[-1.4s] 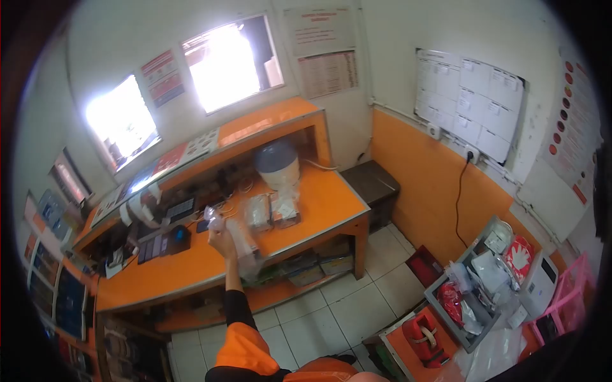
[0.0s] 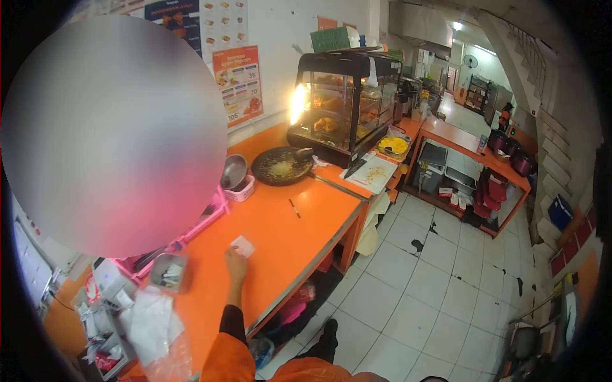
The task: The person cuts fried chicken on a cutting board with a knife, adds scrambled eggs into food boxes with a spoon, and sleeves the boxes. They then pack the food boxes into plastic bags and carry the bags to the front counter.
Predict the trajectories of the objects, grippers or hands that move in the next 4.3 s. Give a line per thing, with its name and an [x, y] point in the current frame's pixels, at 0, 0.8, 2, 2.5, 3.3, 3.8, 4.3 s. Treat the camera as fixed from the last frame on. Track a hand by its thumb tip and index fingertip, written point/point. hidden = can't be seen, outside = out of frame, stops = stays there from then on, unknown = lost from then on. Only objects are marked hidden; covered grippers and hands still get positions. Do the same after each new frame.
small white paper slip: [243, 246] [241, 217] hidden hidden hidden hidden hidden
left hand: [239, 254]/[233, 248] [248, 232]/[236, 234] unknown
right hand: outside [251, 218]/[245, 210] unknown

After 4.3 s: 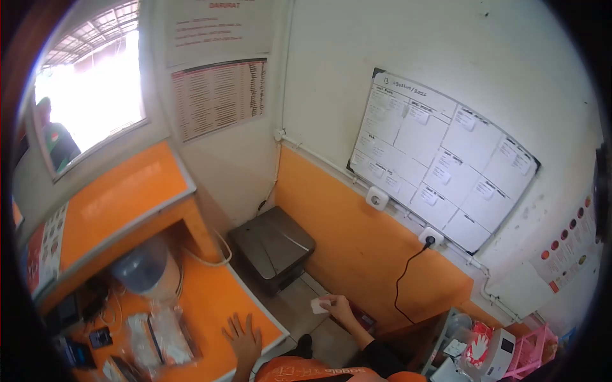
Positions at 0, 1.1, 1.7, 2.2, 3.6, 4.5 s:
clear plastic bag with a food box: [173, 334] [173, 334] [173, 334] [173, 334] [172, 337] [63, 201]
small white paper slip: [319, 306] [288, 255] hidden hidden hidden hidden
left hand: [259, 332]/[248, 318] [243, 313]/[231, 310] [246, 314]/[234, 310] outside outside outside
right hand: [320, 307]/[321, 300] [286, 253]/[287, 252] [274, 270]/[273, 272] [225, 317]/[222, 319] [169, 338]/[173, 324] [67, 173]/[72, 179]

